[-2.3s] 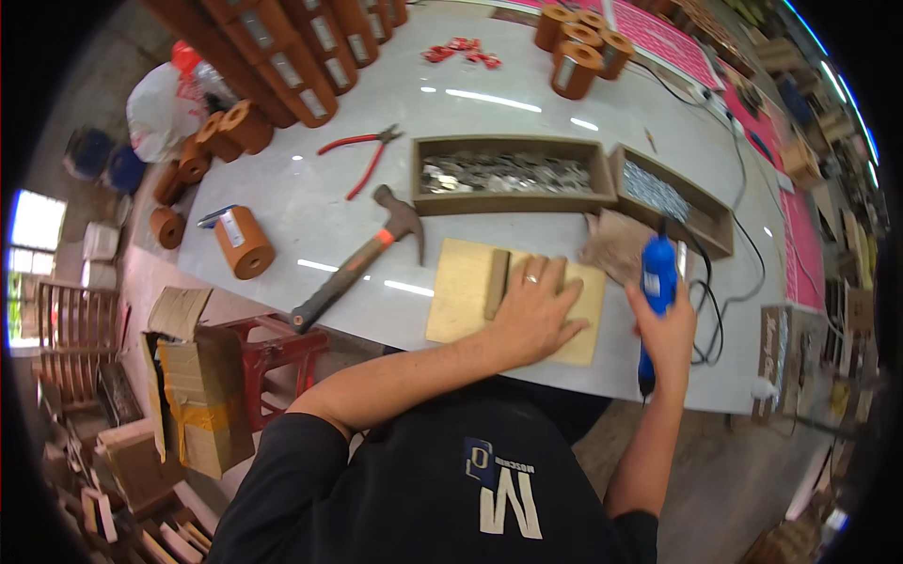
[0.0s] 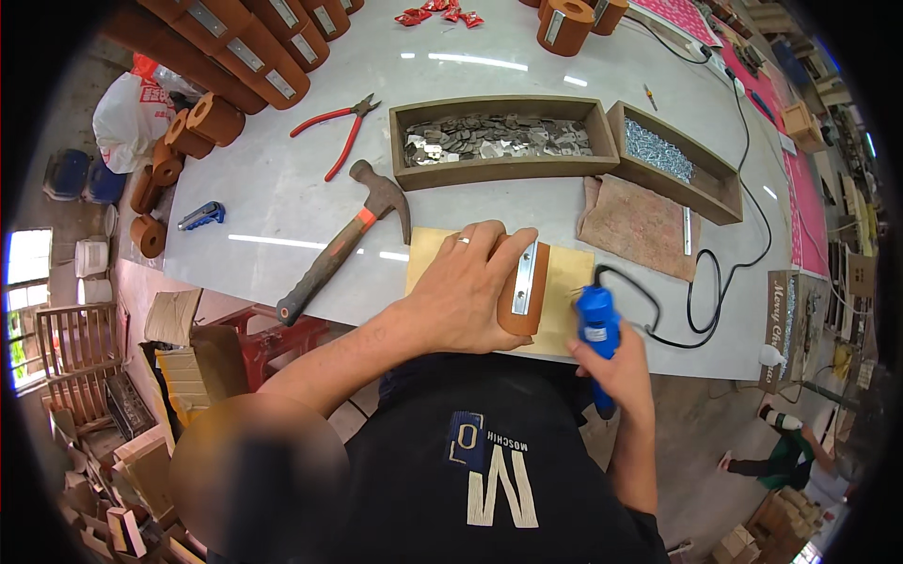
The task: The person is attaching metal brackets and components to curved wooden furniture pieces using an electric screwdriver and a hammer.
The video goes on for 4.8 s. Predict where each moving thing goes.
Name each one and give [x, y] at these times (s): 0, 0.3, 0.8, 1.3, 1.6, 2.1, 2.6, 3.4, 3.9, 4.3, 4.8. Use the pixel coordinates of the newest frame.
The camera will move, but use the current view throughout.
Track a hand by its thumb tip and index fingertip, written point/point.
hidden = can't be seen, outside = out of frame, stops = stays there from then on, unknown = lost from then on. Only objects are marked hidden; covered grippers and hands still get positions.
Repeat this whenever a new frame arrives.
blue electric screwdriver: [600, 338] [732, 301] [693, 233] [674, 216] [664, 205] [671, 204] [675, 220] [656, 175] [656, 174] [664, 219] [652, 242]
left hand: [518, 330]/[529, 228] [522, 330]/[534, 221] [533, 331]/[534, 230] [534, 331]/[535, 233] [537, 329]/[536, 234] [536, 330]/[536, 233] [535, 330]/[538, 231] [530, 327]/[535, 233] [534, 323]/[534, 229] stops
right hand: [571, 342]/[585, 311] [731, 271]/[725, 228] [737, 184]/[705, 141] [689, 163]/[671, 127] [659, 142]/[652, 122] [638, 153]/[641, 129] [638, 171]/[642, 149] [571, 152]/[606, 127] [584, 150]/[611, 102] [610, 177]/[639, 137] [624, 195]/[653, 156]

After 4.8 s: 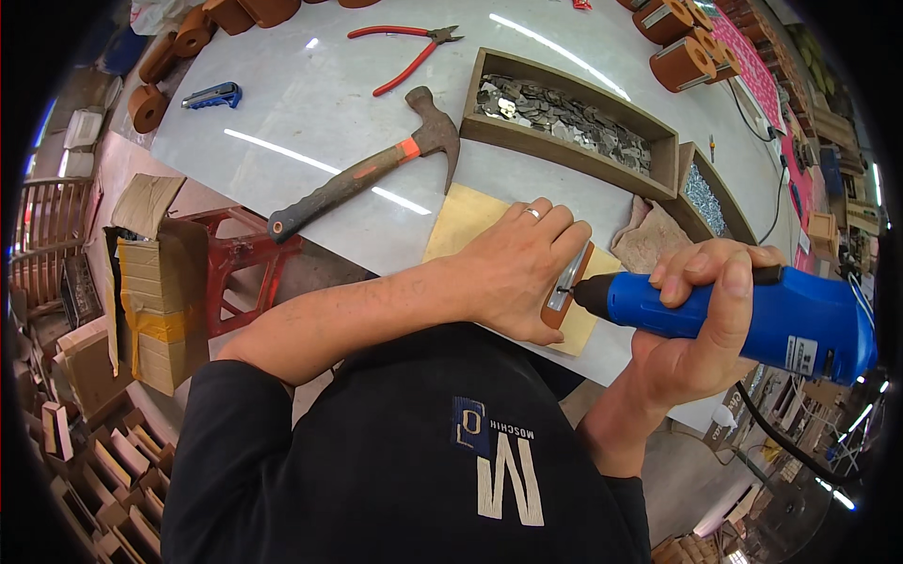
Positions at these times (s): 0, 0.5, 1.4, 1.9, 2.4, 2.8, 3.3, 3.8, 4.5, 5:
blue electric screwdriver: [734, 310] [732, 298] [730, 295] [730, 292] [728, 281] [729, 283] [729, 285] [726, 282] [724, 272] [724, 269]
right hand: [737, 264]/[757, 238] [740, 249]/[751, 220] [734, 248]/[743, 221] [731, 237]/[745, 216] [724, 227]/[728, 205] [726, 232]/[728, 211] [720, 238]/[731, 209] [723, 237]/[730, 209] [716, 225]/[723, 202] [722, 226]/[723, 199]

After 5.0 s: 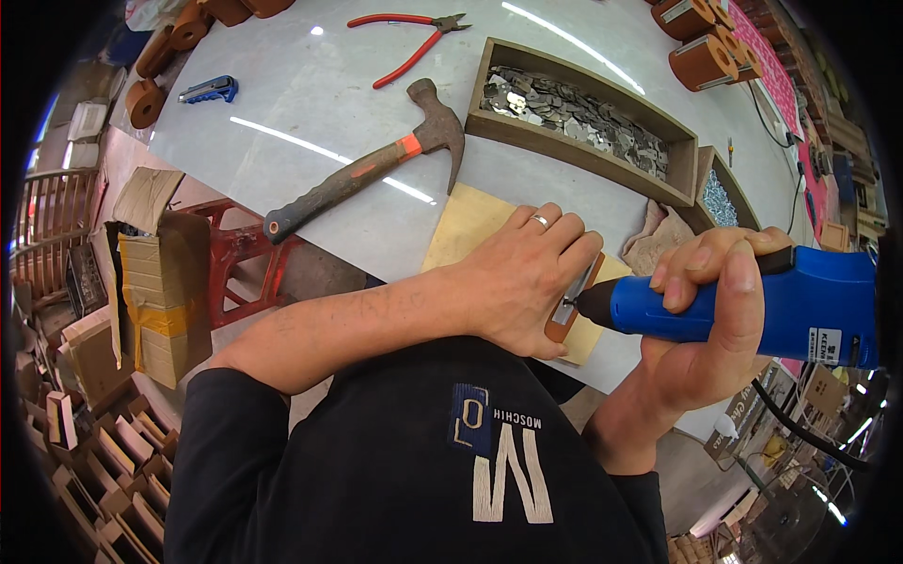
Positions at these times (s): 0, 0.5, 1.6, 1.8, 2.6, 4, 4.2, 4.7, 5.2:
blue electric screwdriver: [744, 305] [739, 294] [738, 284] [738, 282] [736, 273] [745, 319] [736, 257] [739, 240] [739, 231]
right hand: [748, 259]/[750, 224] [737, 244]/[741, 210] [725, 236]/[734, 202] [723, 231]/[727, 197] [717, 221]/[722, 189] [732, 302]/[757, 230] [723, 234]/[725, 174] [699, 208]/[705, 169] [692, 199]/[692, 164]

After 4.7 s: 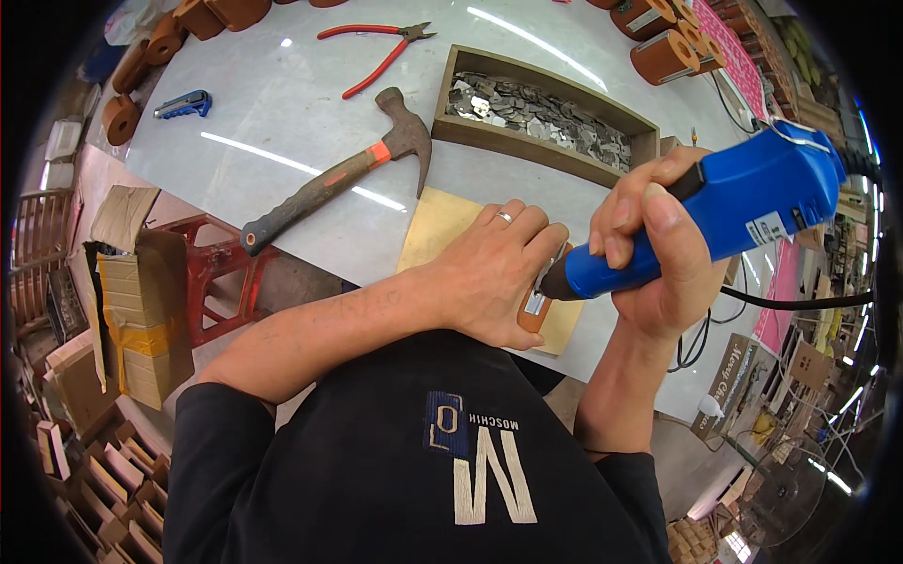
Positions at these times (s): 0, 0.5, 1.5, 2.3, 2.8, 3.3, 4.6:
blue electric screwdriver: [698, 219] [697, 210] [698, 195] [695, 192] [691, 191] [691, 193] [682, 199]
right hand: [656, 192]/[661, 156] [649, 184]/[648, 152] [635, 182]/[636, 143] [624, 180]/[632, 145] [625, 179]/[629, 143] [627, 181]/[629, 143] [642, 173]/[633, 153]

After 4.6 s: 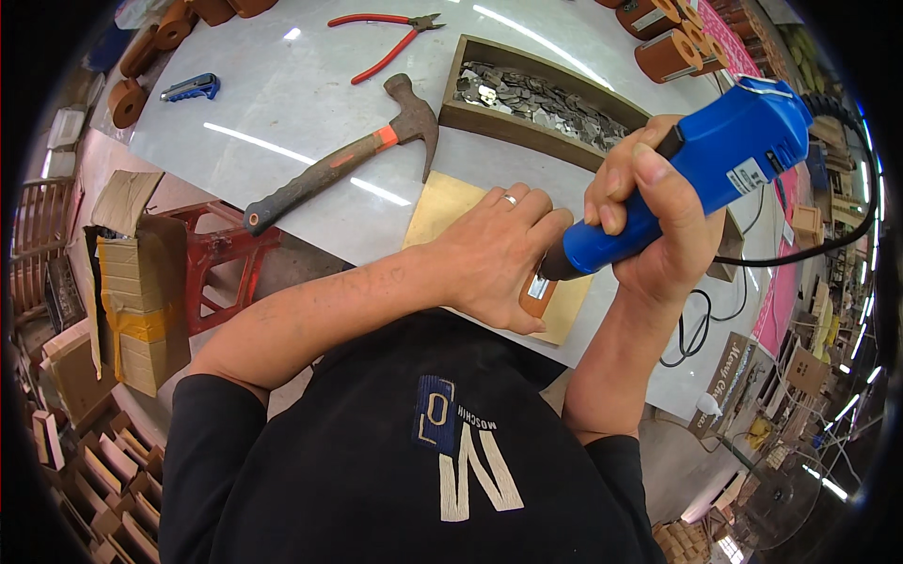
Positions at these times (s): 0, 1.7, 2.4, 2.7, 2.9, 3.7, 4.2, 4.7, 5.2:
blue electric screwdriver: [684, 179] [694, 175] [741, 281] [741, 268] [742, 261] [746, 218] [741, 264] [743, 256] [743, 224]
right hand: [646, 152]/[637, 136] [656, 139]/[645, 131] [779, 263]/[786, 228] [776, 248]/[781, 216] [770, 243]/[775, 203] [732, 168]/[728, 143] [786, 253]/[782, 222] [757, 232]/[762, 192] [735, 187]/[743, 155]

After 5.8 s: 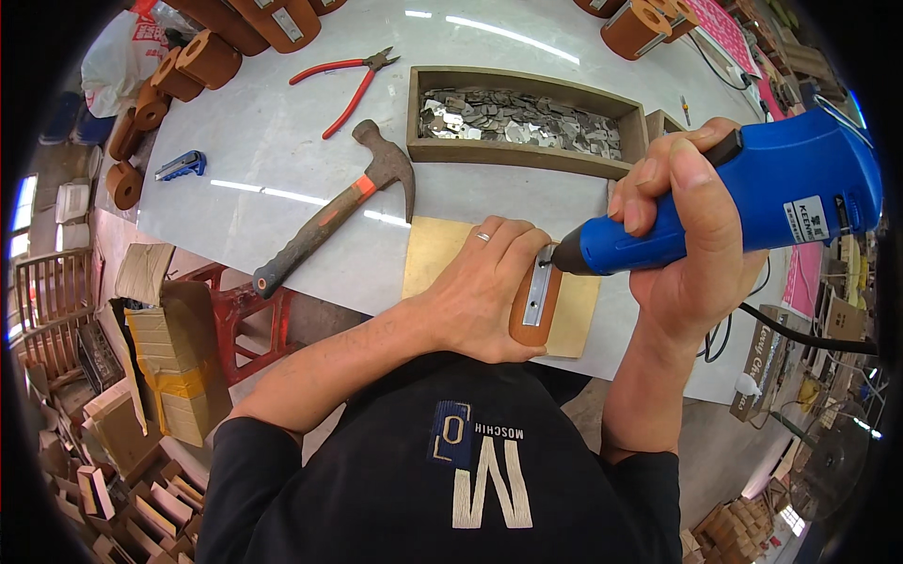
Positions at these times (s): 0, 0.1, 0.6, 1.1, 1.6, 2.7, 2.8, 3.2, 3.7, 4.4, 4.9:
blue electric screwdriver: [722, 202] [720, 201] [715, 197] [737, 240] [745, 248] [631, 285] stops
brown wooden cylinder with metal bracket: [535, 296] [534, 297] [535, 297] [541, 295] [535, 295] [529, 280] [531, 277] [507, 270] [510, 271] [516, 279] [535, 278]
left hand: [534, 336]/[547, 240] [533, 336]/[546, 239] [534, 334]/[546, 239] [537, 338]/[554, 236] [534, 343]/[549, 240] [519, 333]/[547, 227] [516, 330]/[548, 222] [499, 324]/[518, 219] [499, 323]/[524, 216] [507, 333]/[534, 224] [530, 328]/[547, 221]
right hand: [683, 150]/[688, 119] [677, 147]/[684, 121] [669, 145]/[676, 123] [764, 194]/[764, 151] [771, 210]/[766, 165] [679, 369]/[698, 350] [713, 504]/[729, 491] [774, 289]/[780, 280] [757, 341]/[762, 341] [785, 346]/[786, 346] [570, 274]/[570, 262]

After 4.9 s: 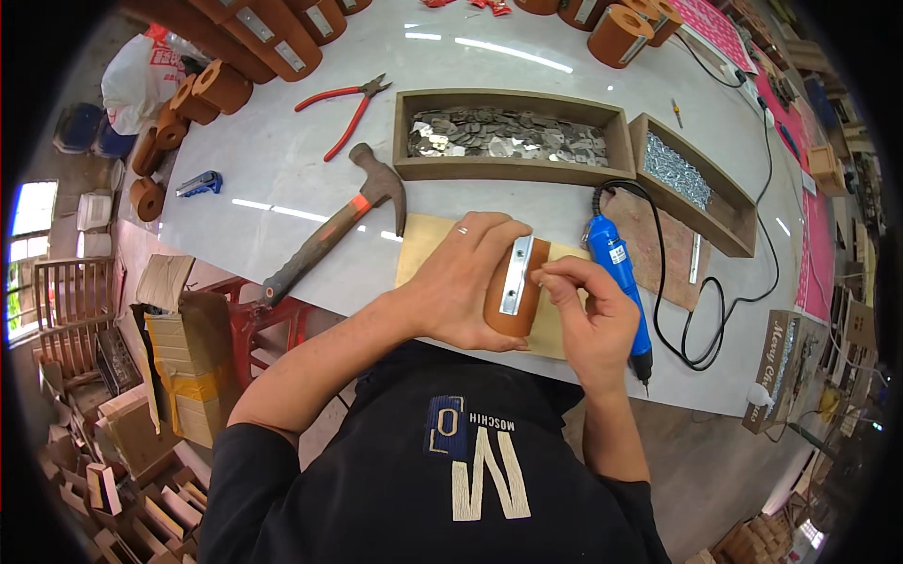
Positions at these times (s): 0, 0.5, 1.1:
right hand: [550, 279]/[549, 268] [522, 292]/[525, 280] [525, 300]/[524, 283]

